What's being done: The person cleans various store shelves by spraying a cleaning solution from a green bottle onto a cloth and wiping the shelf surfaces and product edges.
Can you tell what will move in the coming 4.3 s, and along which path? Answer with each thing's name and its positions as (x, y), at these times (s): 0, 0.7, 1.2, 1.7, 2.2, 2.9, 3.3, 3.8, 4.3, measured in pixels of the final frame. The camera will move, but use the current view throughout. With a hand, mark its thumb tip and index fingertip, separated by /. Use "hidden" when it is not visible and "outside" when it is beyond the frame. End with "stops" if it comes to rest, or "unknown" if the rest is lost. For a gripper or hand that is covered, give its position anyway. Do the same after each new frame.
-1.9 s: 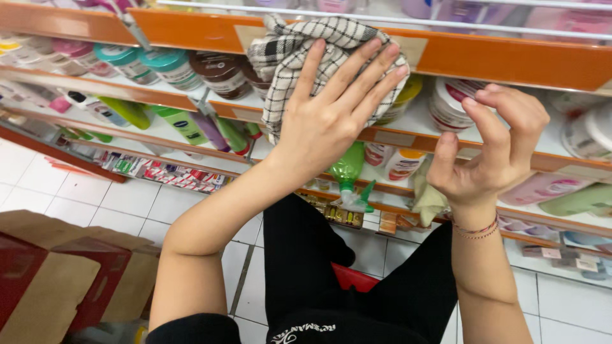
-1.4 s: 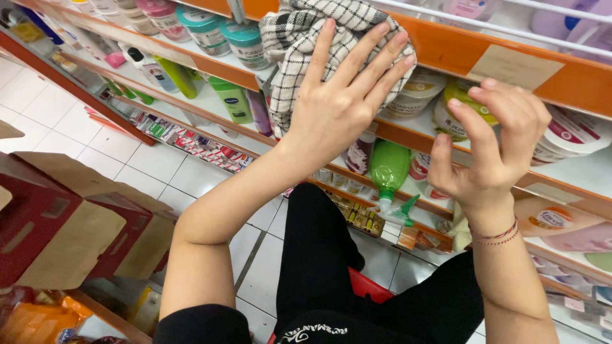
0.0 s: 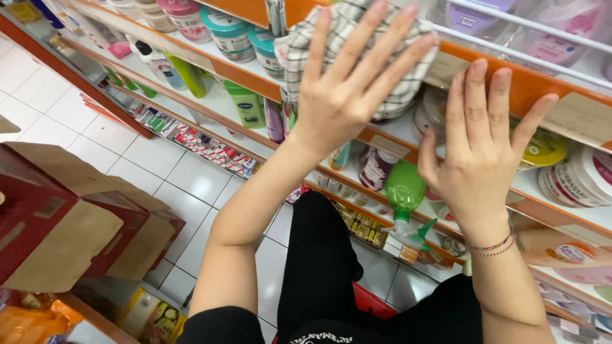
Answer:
black and white checkered cloth: (354, 59) (373, 44) (387, 46) (425, 65) (594, 110) outside outside outside outside
pale green cloth: (502, 267) (502, 267) (502, 267) (502, 267) (502, 267) (502, 267) (502, 267) (502, 267) (480, 251)
left hand: (388, 64)/(426, 26) (388, 61)/(442, 12) (425, 85)/(447, 34) (456, 104)/(488, 44) outside outside outside outside (471, 251)/(459, 228)
right hand: (436, 132)/(458, 83) (441, 135)/(463, 85) (432, 139)/(448, 97) (532, 201)/(546, 183) outside outside outside outside outside

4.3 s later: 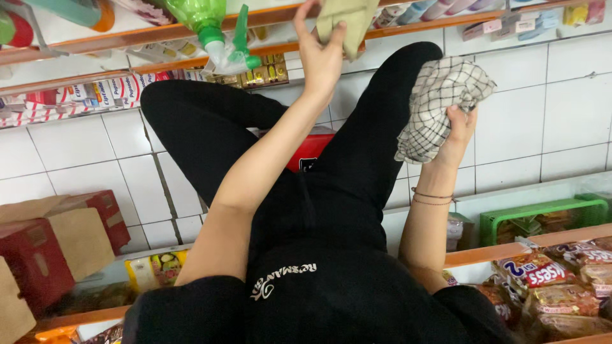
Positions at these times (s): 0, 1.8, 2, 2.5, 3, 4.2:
black and white checkered cloth: (442, 105) (418, 69) (392, 68) (301, 87) (298, 92) (436, 103)
pale green cloth: (346, 21) (369, 104) (347, 103) (268, 125) (258, 132) (391, 127)
green spray bottle: (206, 21) (237, 109) (180, 129) (31, 163) (110, 132) (260, 120)
left hand: (341, 27)/(315, 4) (256, 104)/(254, 89) (233, 104)/(222, 94) (106, 156)/(62, 131) (144, 85)/(138, 78) (289, 76)/(285, 58)
right hand: (454, 108)/(465, 82) (398, 72)/(375, 64) (371, 72)/(349, 66) (279, 93)/(267, 85) (277, 98)/(263, 88) (422, 108)/(406, 94)

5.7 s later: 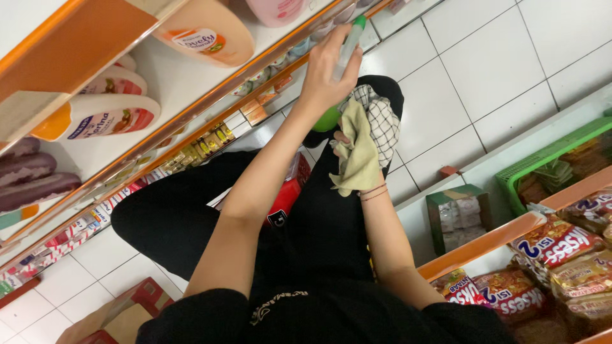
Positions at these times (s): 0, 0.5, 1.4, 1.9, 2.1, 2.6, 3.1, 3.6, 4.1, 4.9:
black and white checkered cloth: (381, 122) (390, 125) (353, 106) (349, 107) (344, 110) (345, 112) (319, 138) (333, 152) (321, 171) (343, 172)
pale green cloth: (356, 151) (364, 155) (333, 139) (331, 139) (327, 141) (327, 140) (293, 159) (231, 170) (242, 189) (250, 158)
green spray bottle: (330, 107) (356, 85) (209, 130) (233, 107) (239, 105) (239, 107) (230, 118) stops
left hand: (357, 50)/(355, 28) (366, 80)/(355, 54) (236, 160)/(225, 145) (251, 132)/(251, 112) (254, 130)/(252, 105) (253, 133)/(249, 106) (285, 158)/(273, 134) (209, 152)/(224, 143) (227, 178)/(221, 171) (267, 177)/(237, 126)
right hand: (361, 116)/(347, 112) (363, 123)/(354, 113) (335, 111)/(320, 104) (329, 113)/(316, 105) (324, 113)/(313, 106) (330, 115)/(313, 107) (318, 146)/(299, 120) (326, 154)/(331, 128) (306, 175)/(321, 138) (268, 169)/(252, 145)

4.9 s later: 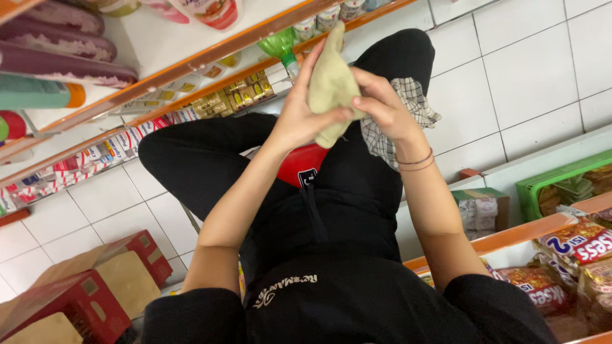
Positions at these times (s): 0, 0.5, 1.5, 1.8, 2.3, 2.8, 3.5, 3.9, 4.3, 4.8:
pale green cloth: (332, 86) (297, 21) outside outside outside outside outside outside (349, 9) (230, 70)
left hand: (346, 110)/(325, 46) (301, 31)/(321, 3) (393, 3)/outside outside outside outside outside (413, 9)/outside (357, 23)/outside (241, 78)/(253, 55)
right hand: (352, 98)/(335, 72) (436, 26)/(416, 11) (480, 1)/outside (492, 2)/outside (512, 13)/(505, 3) (519, 19)/(513, 7) (512, 33)/(506, 22) (509, 2)/outside outside (345, 32)/(338, 12)

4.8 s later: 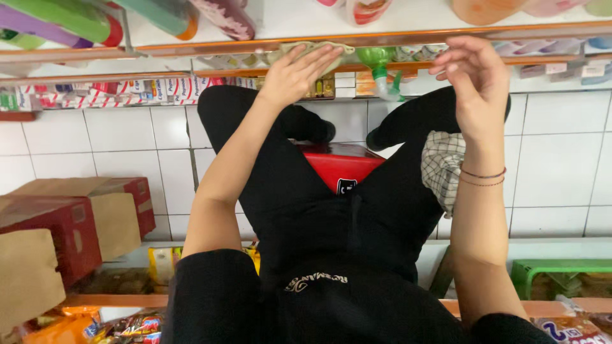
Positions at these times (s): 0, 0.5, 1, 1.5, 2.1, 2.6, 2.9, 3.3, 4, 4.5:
pale green cloth: (311, 55) (266, 74) (245, 38) (187, 52) (166, 57) (159, 71) (191, 53) (193, 61) (156, 66) (290, 55)
left hand: (315, 67)/(339, 51) (281, 85)/(253, 63) (264, 50)/(219, 39) (197, 51)/(158, 50) (172, 51)/(141, 52) (139, 69)/(134, 62) (199, 69)/(184, 47) (205, 70)/(198, 53) (170, 76)/(166, 54) (298, 73)/(305, 45)
right hand: (448, 64)/(450, 45) (357, 66)/(351, 45) (331, 78)/(324, 60) (287, 66)/(275, 51) (263, 79)/(248, 43) (265, 80)/(250, 46) (272, 87)/(263, 56) (280, 89)/(269, 57) (281, 88)/(270, 55) (334, 78)/(334, 49)

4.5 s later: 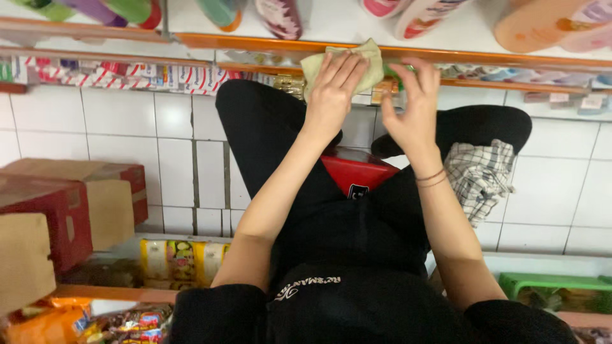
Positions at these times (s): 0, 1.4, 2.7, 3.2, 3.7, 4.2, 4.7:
black and white checkered cloth: (480, 179) (480, 179) (480, 179) (491, 172) (507, 94) (512, 55) (542, 75)
pale green cloth: (344, 69) outside outside (603, 164) (551, 157) (530, 160) (518, 175)
left hand: (349, 86)/(363, 61) (579, 97)/(608, 73) (605, 156)/(606, 144) (491, 204)/(511, 174) (503, 111)/(512, 100) (523, 71)/(546, 62) (557, 88)/(582, 76)
right hand: (388, 96)/(395, 69) (583, 154)/(604, 143) (595, 176)/(588, 157) (561, 173)/(589, 166) (512, 165)/(533, 145) (504, 171)/(514, 156) (550, 158)/(564, 147)

